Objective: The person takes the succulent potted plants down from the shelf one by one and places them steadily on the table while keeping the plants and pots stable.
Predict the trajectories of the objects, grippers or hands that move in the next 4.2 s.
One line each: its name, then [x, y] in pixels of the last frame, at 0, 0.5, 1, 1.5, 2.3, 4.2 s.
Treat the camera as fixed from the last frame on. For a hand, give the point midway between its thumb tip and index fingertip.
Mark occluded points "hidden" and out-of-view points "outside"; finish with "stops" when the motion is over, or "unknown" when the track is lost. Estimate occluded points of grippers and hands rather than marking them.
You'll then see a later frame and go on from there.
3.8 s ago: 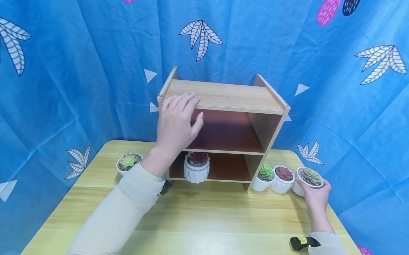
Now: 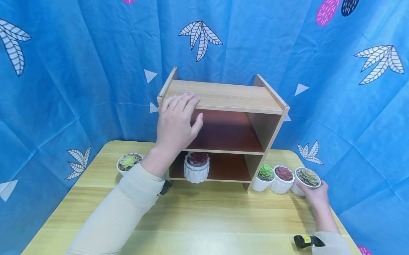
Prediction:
right hand: [309, 181] [312, 182] [316, 180] [314, 176] [305, 171] [300, 154]

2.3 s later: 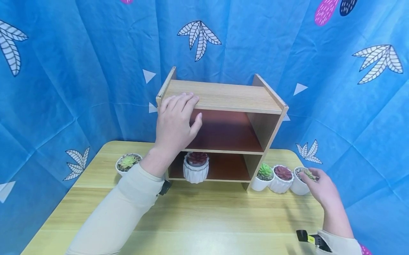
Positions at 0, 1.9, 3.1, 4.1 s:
right hand: [304, 170] [299, 153] [294, 140] [287, 128]

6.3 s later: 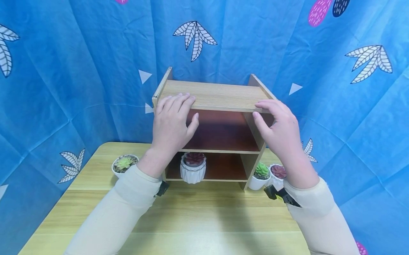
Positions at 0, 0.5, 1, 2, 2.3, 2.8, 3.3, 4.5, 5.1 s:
right hand: [254, 108] [247, 105] [241, 105] stops

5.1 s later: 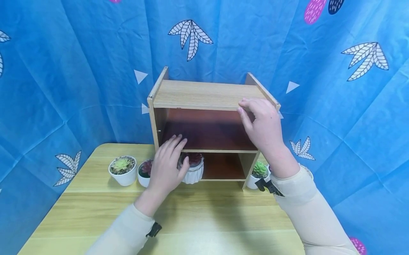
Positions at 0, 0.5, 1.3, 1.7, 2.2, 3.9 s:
left hand: [183, 149] [182, 155] [178, 163] [178, 161] [183, 162] [188, 161]

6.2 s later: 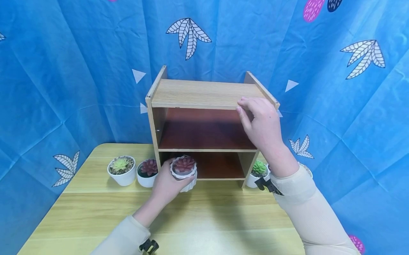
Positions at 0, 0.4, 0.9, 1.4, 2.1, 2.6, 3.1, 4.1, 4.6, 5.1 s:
ribbed white pot with red succulent: [184, 174] [183, 175] [178, 176] [175, 176] [169, 178] [165, 178] [159, 177] [140, 175] [130, 173] [118, 169]
left hand: [182, 168] [180, 169] [176, 170] [173, 170] [167, 173] [162, 173] [156, 172] [135, 169] [124, 166] [111, 163]

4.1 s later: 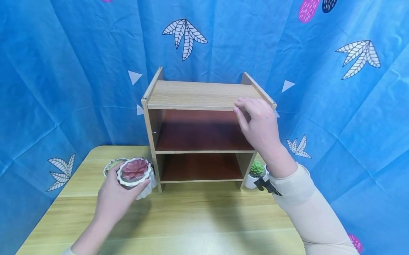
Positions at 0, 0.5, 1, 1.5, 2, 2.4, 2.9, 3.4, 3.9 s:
ribbed white pot with red succulent: [137, 177] [126, 175] [114, 172] [101, 168] [92, 168] [86, 168] [81, 168] [78, 170] [79, 172]
left hand: [131, 171] [120, 169] [107, 166] [93, 163] [83, 163] [77, 163] [73, 163] [68, 166] [70, 169]

